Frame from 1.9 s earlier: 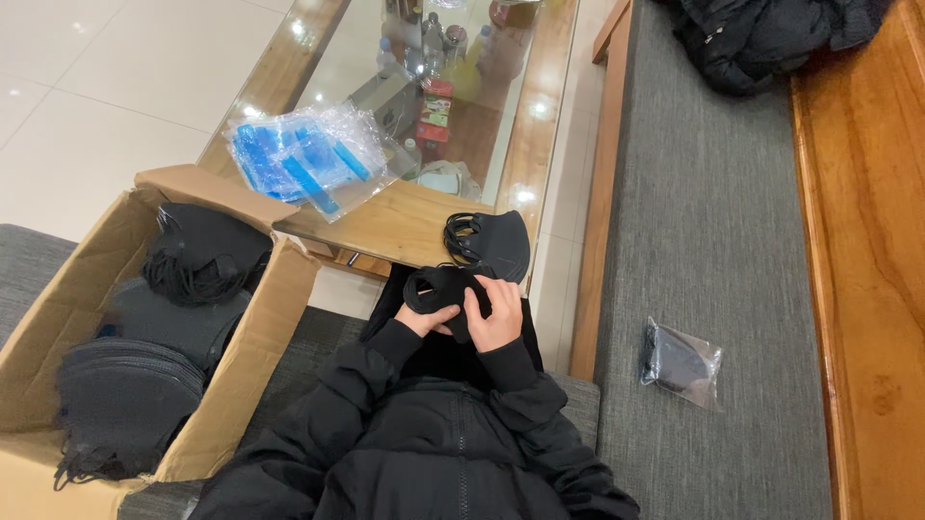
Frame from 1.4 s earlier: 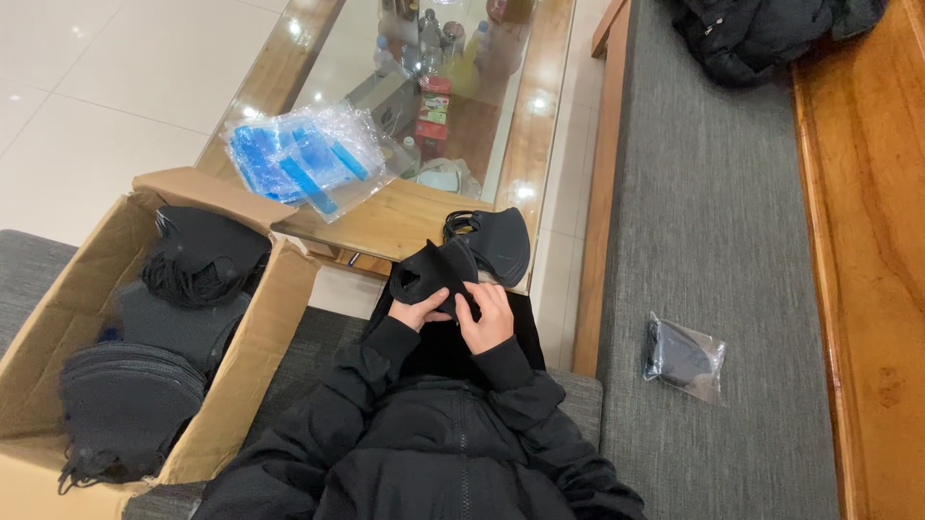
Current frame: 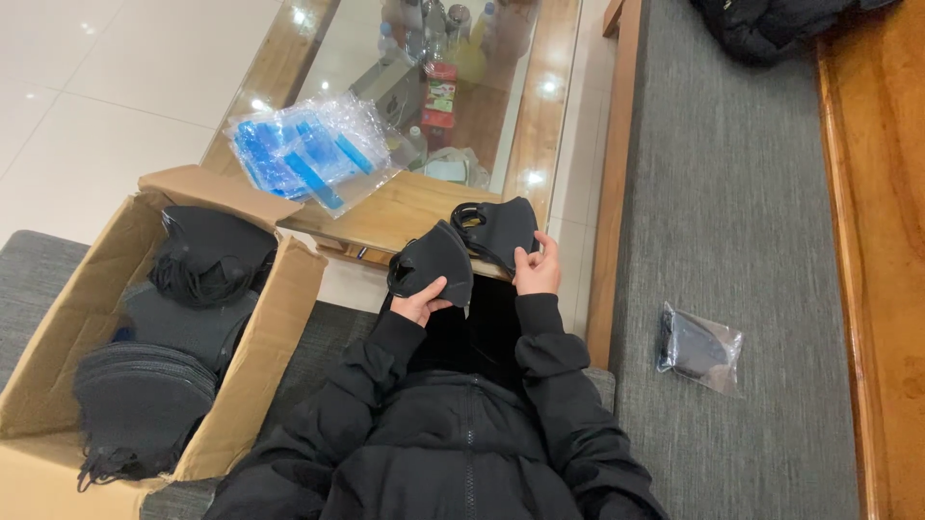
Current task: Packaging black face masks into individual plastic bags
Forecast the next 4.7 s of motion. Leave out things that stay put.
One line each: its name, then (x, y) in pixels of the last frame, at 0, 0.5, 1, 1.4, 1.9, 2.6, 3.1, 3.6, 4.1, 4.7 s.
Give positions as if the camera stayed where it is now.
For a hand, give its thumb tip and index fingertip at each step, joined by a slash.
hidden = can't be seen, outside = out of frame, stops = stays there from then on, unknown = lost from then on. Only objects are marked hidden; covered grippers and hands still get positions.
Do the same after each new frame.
stack of black face masks: (434, 266) (441, 272) (450, 281) (456, 291) (440, 272) (439, 276) (433, 263) (432, 262) (434, 263) (453, 276)
black face mask: hidden hidden hidden hidden hidden (449, 258) (499, 225) (503, 222) (503, 228) (504, 230)
left hand: (448, 280)/(441, 281) (452, 283)/(449, 274) (464, 296)/(456, 278) (471, 308)/(465, 291) (456, 289)/(448, 274) (456, 291)/(447, 285) (444, 275)/(442, 287) (443, 275)/(442, 285) (449, 277)/(447, 284) (466, 294)/(454, 273)
right hand: (521, 250)/(536, 236) (496, 259)/(506, 246) (476, 280)/(489, 249) (479, 275)/(482, 263) (462, 288)/(467, 278) (477, 272)/(480, 263) (513, 248)/(519, 241) (521, 246)/(531, 235) (522, 246)/(540, 233) (477, 274)/(495, 245)

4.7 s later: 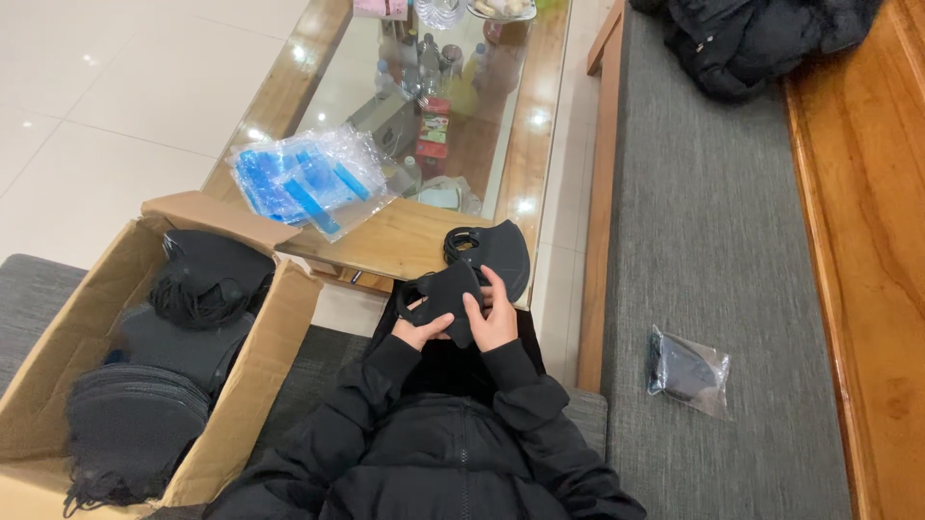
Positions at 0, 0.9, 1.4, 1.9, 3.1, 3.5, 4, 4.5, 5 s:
stack of black face masks: (444, 298) (445, 312) (439, 308) (425, 289) (422, 280) (426, 283) (440, 291) (444, 305) (439, 303)
left hand: (456, 316)/(445, 295) (463, 325)/(459, 316) (457, 319)/(454, 306) (448, 312)/(438, 295) (433, 296)/(433, 305) (439, 302)/(433, 294) (452, 312)/(444, 291) (458, 322)/(454, 303) (457, 320)/(452, 302)
right hand: (467, 296)/(484, 268) (470, 290)/(468, 286) (462, 296)/(468, 288) (457, 305)/(457, 296) (518, 261)/(523, 254) (513, 269)/(529, 255) (458, 293)/(472, 266) (466, 290)/(470, 264) (460, 294)/(463, 288)

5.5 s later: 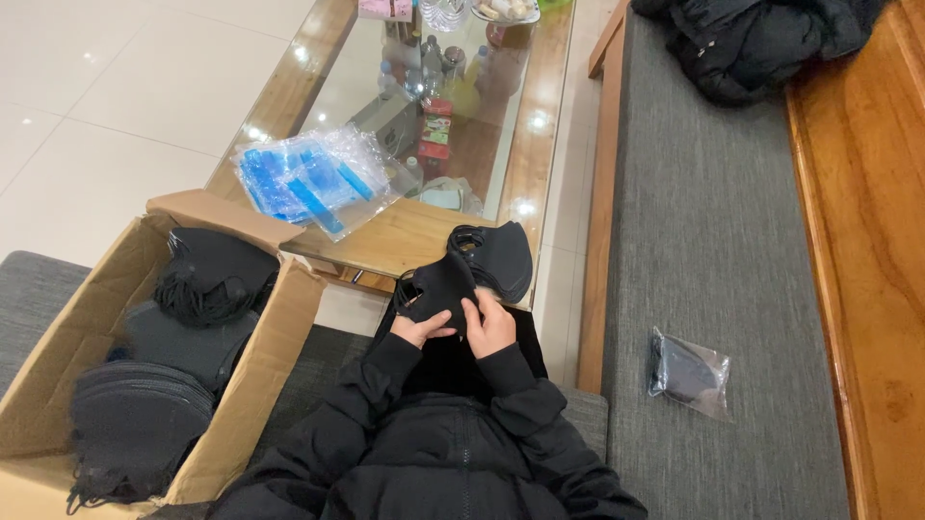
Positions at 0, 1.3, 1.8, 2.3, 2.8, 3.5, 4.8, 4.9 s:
stack of black face masks: (437, 290) (427, 280) (436, 287) (447, 277) (469, 272) (438, 269) (427, 266) (432, 264)
black face mask: hidden (494, 247) (500, 243) (508, 217) (508, 217) (508, 217) hidden hidden
left hand: (452, 312)/(442, 295) (439, 293)/(433, 304) (446, 302)/(434, 288) (459, 293)/(440, 282) (475, 290)/(467, 279) (458, 289)/(451, 281) (441, 273)/(424, 276) (447, 273)/(427, 271)
right hand: (464, 302)/(469, 294) (517, 265)/(530, 248) (517, 267)/(537, 247) (512, 255)/(512, 240) (498, 259)/(505, 232) (476, 270)/(473, 259) (517, 266)/(532, 249) (516, 265)/(530, 248)

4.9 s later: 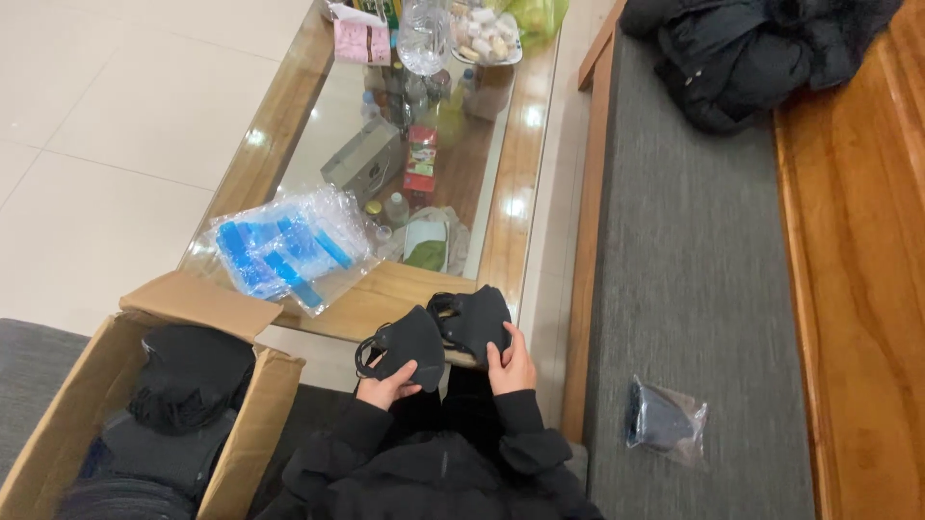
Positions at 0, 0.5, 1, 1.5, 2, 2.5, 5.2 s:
stack of black face masks: (408, 347) (439, 360) (437, 369) (428, 355) (419, 353) (391, 339) (408, 352)
left hand: (421, 360)/(403, 350) (446, 374)/(447, 364) (443, 381)/(448, 368) (434, 363)/(434, 356) (436, 369)/(433, 354) (400, 354)/(378, 353) (417, 367)/(398, 354)
right hand: (491, 345)/(506, 325) (462, 351)/(468, 325) (465, 347)/(457, 338) (451, 359)/(452, 346) (458, 358)/(458, 345) (484, 339)/(487, 332) unknown

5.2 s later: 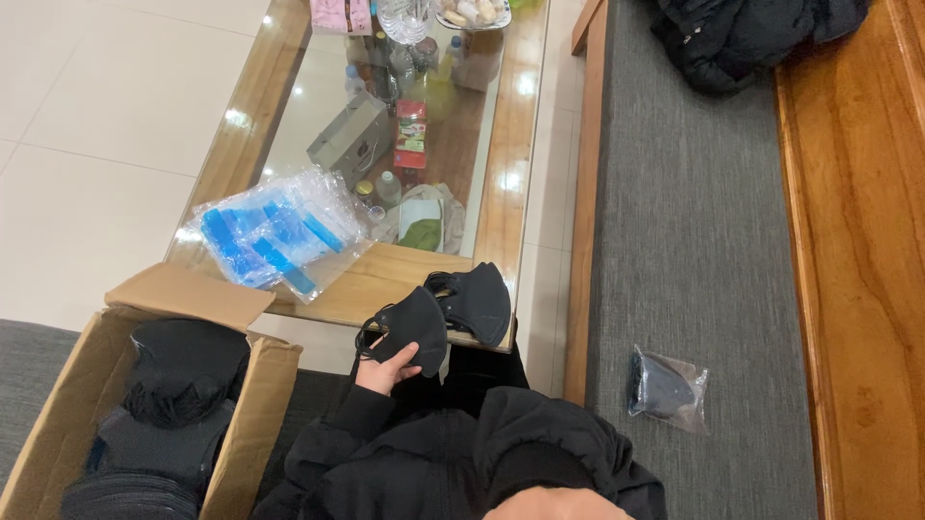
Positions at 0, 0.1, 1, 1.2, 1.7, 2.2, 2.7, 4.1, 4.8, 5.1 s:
stack of black face masks: (409, 329) (408, 330) (435, 343) (432, 354) (421, 347) (403, 327) (388, 324) (420, 328) (435, 351) (432, 351)
left hand: (419, 344)/(399, 332) (417, 345)/(399, 333) (442, 360)/(439, 346) (443, 362)/(440, 348) (434, 353)/(431, 342) (419, 338)/(415, 333) (395, 335)/(385, 330) (424, 341)/(416, 331) (442, 360)/(438, 353) (441, 361)/(437, 353)

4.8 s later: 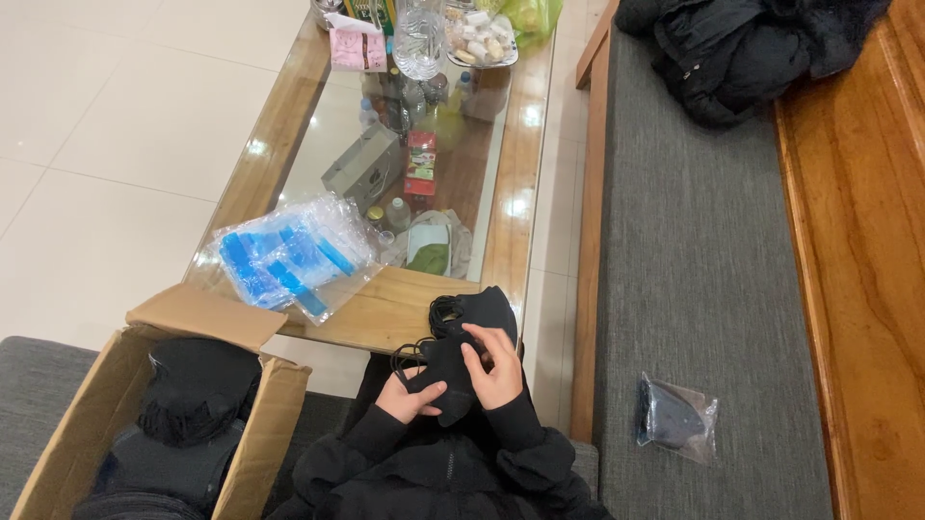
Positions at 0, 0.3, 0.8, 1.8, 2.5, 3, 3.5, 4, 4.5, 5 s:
stack of black face masks: (441, 374) (438, 374) (416, 349) (385, 331) (405, 338) (407, 340) (427, 350) (425, 348) (480, 318) (480, 322)
left hand: (448, 383)/(444, 377) (446, 385)/(443, 377) (426, 363)/(427, 357) (396, 349)/(383, 345) (415, 355)/(402, 350) (414, 353)/(406, 350) (430, 359)/(424, 358) (418, 353)/(410, 348) (408, 357)/(403, 342) (412, 350)/(408, 334)
right hand: (466, 344)/(463, 327) (461, 348)/(461, 339) (444, 367)/(443, 358) (491, 339)/(498, 324) (499, 340)/(513, 319) (497, 341)/(519, 321) (456, 351)/(457, 341) (447, 352)/(448, 342) (498, 336)/(515, 318) (485, 342)/(523, 317)

